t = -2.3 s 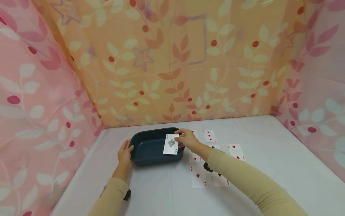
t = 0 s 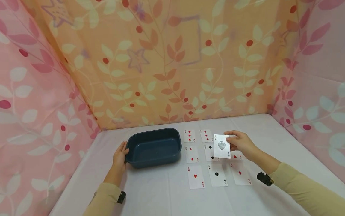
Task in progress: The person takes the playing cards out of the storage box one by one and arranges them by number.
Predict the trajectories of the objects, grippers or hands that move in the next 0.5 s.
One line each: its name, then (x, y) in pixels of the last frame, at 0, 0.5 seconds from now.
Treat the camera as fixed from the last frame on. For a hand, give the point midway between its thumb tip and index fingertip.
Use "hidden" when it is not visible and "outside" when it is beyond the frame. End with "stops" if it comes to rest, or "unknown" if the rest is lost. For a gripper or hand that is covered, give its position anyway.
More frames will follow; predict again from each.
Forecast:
ace of spades playing card: (222, 146) (230, 150)
right hand: (225, 137) (232, 140)

